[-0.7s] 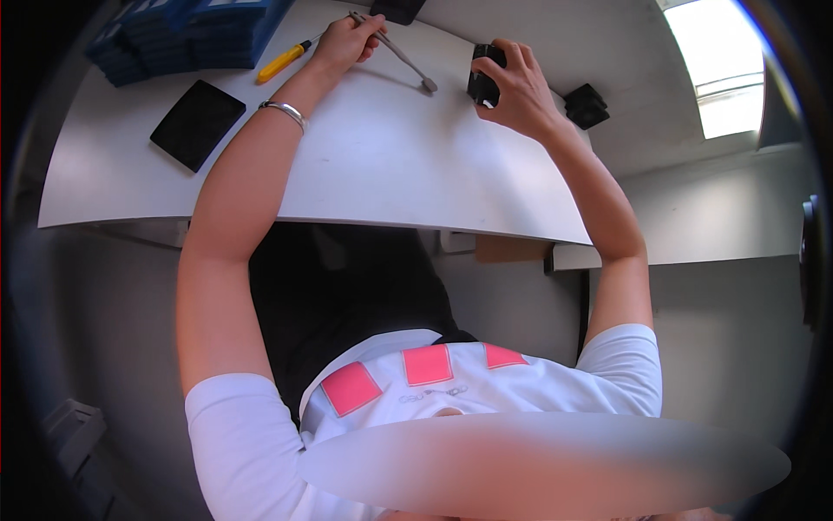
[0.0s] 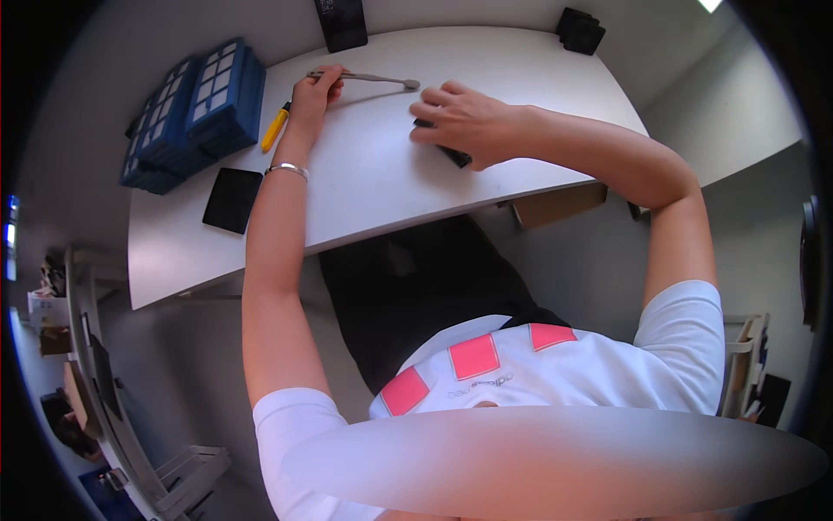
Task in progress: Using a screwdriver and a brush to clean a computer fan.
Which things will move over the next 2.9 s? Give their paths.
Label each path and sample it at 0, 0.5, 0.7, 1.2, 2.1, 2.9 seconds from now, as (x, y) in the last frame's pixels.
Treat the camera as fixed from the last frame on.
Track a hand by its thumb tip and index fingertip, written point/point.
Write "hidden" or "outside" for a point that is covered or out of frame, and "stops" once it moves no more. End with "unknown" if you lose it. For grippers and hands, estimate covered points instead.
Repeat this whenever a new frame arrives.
black computer fan: (445, 141) (423, 145) (410, 152) (398, 159) stops
gray toothbrush: (363, 77) (350, 124) (329, 166) (339, 183) (342, 176) (343, 173)
left hand: (337, 66)/(346, 72) (323, 129)/(323, 129) (305, 185)/(306, 179) (322, 210)/(316, 198) (329, 206)/(329, 181) (333, 202)/(331, 178)
right hand: (474, 154)/(422, 133) (452, 171)/(421, 101) (436, 181)/(413, 108) (413, 188)/(401, 117) (409, 186)/(400, 119) (410, 181)/(400, 117)

